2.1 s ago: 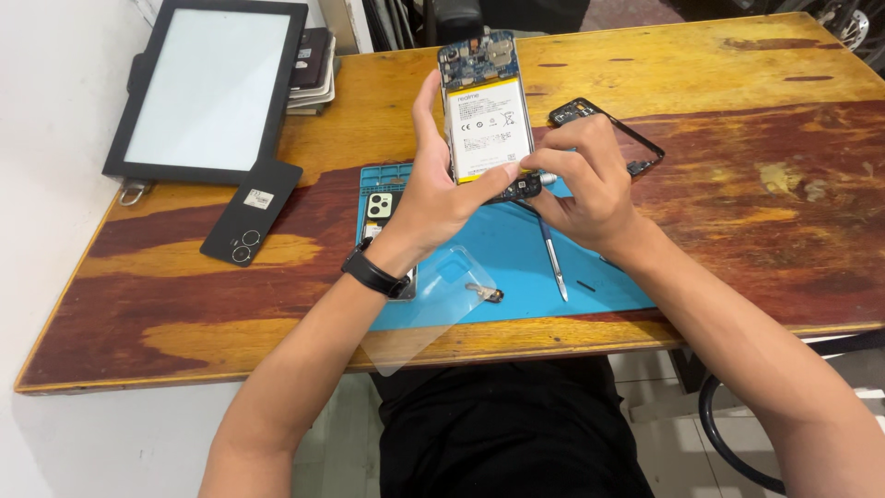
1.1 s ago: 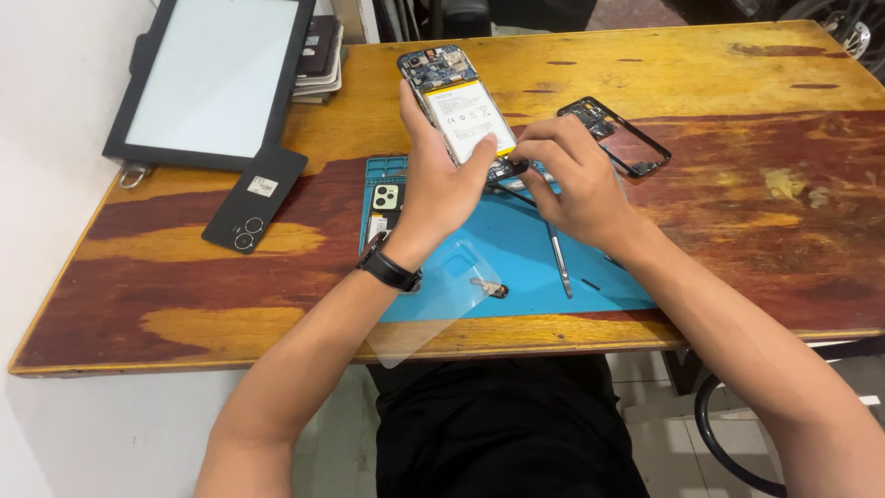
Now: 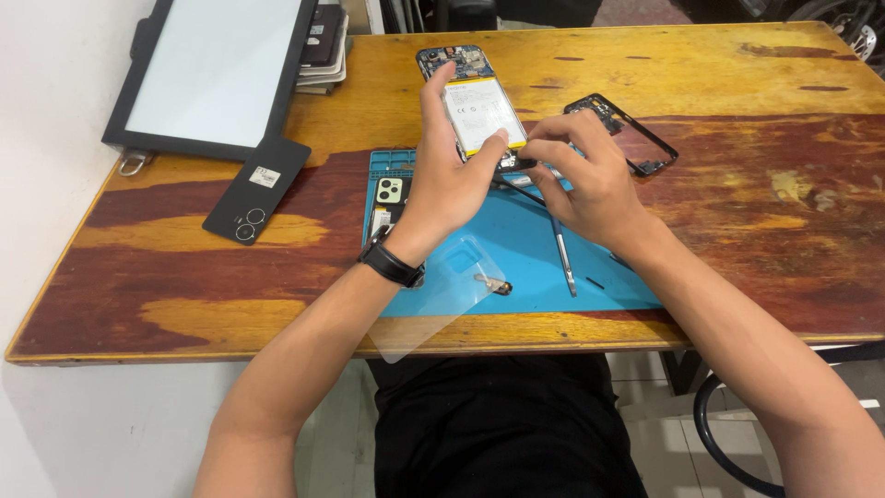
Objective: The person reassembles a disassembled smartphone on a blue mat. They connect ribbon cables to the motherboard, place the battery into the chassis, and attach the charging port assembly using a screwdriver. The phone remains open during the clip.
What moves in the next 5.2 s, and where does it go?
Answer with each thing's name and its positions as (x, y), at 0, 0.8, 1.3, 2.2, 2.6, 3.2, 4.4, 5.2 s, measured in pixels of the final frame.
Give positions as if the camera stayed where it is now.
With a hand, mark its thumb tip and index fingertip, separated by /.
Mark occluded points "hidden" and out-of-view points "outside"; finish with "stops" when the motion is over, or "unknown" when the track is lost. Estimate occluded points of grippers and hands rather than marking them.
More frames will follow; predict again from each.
open smartphone chassis with white battery: (476, 107) (478, 109) (478, 102) (487, 112) (497, 112) (490, 97) (500, 104) (440, 118)
left hand: (501, 137)/(455, 66) (496, 135)/(474, 81) (503, 138)/(482, 84) (515, 151)/(499, 94) (522, 150)/(509, 92) (515, 141)/(509, 79) (526, 138)/(461, 50) (417, 83)/(468, 92)
right hand: (533, 169)/(529, 149) (530, 167)/(529, 141) (533, 170)/(532, 147) (545, 166)/(536, 144) (550, 161)/(541, 140) (542, 161)/(548, 138) (551, 155)/(543, 143) (506, 197)/(511, 171)

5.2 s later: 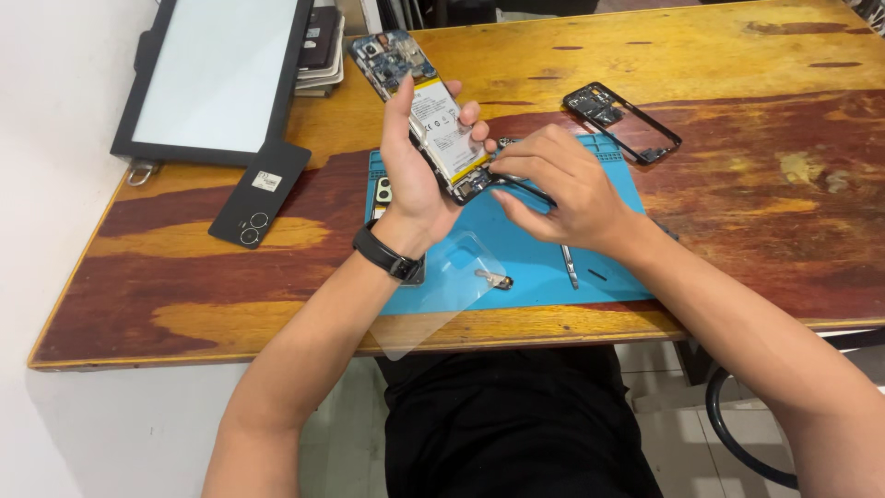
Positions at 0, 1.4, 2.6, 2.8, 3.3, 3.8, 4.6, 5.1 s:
right hand: (498, 194)/(500, 167) (501, 187)/(487, 170) (499, 192)/(505, 170) (499, 192)/(504, 168) (504, 183)/(502, 166) (500, 191)/(507, 159) (501, 187)/(507, 160) (518, 182)/(506, 162)

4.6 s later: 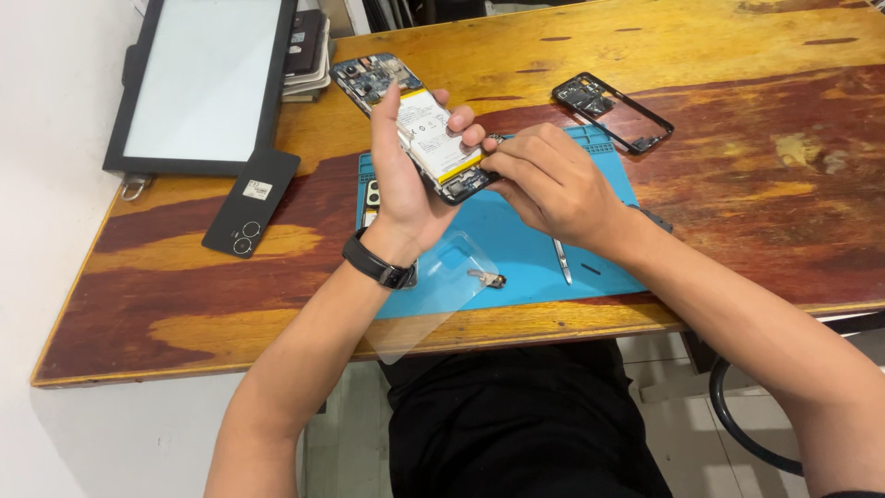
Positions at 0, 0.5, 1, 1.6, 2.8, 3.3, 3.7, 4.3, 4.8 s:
open smartphone chassis with white battery: (420, 126) (409, 122) (419, 124) (425, 126) (410, 125) (440, 136) (444, 143) (435, 143) (443, 144)
left hand: (387, 85)/(439, 101) (382, 82)/(427, 95) (409, 88)/(443, 98) (414, 90)/(449, 101) (387, 83)/(432, 99) (419, 93)/(463, 118) (418, 95)/(466, 131) (405, 92)/(452, 130) (412, 87)/(469, 128)
right hand: (488, 187)/(490, 160) (504, 180)/(489, 162) (481, 186)/(481, 171) (487, 185)/(478, 175) (487, 179)/(488, 169) (480, 183)/(487, 172) (489, 180)/(494, 174) (482, 190)/(484, 186) (487, 189)/(481, 177)

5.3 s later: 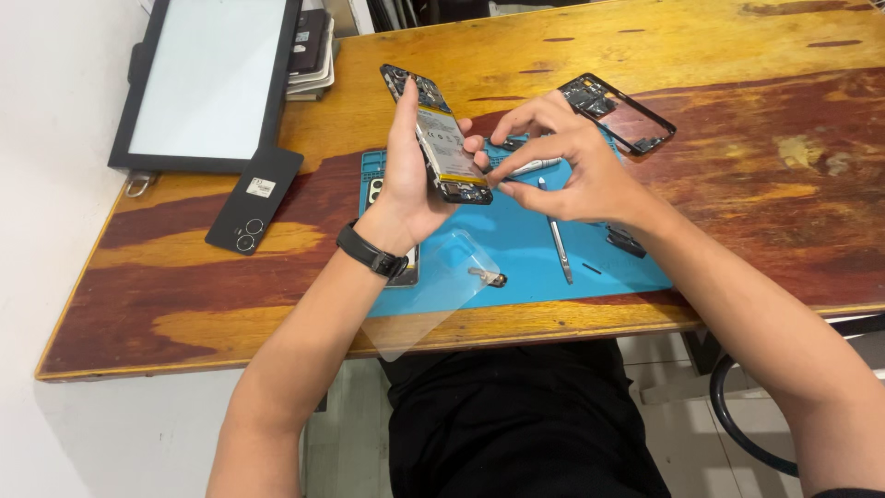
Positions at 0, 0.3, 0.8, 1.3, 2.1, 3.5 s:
open smartphone chassis with white battery: (437, 136) (442, 137) (445, 137) (451, 134) (456, 122) (452, 120)
left hand: (402, 79)/(466, 121) (407, 79)/(472, 122) (417, 80)/(479, 125) (459, 109)/(481, 125) (479, 177)/(491, 118) (478, 165)/(495, 125)
right hand: (511, 191)/(495, 178) (504, 200)/(495, 189) (497, 202)/(491, 189) (494, 198)/(490, 185) (495, 199)/(493, 182) (501, 192)/(494, 177)

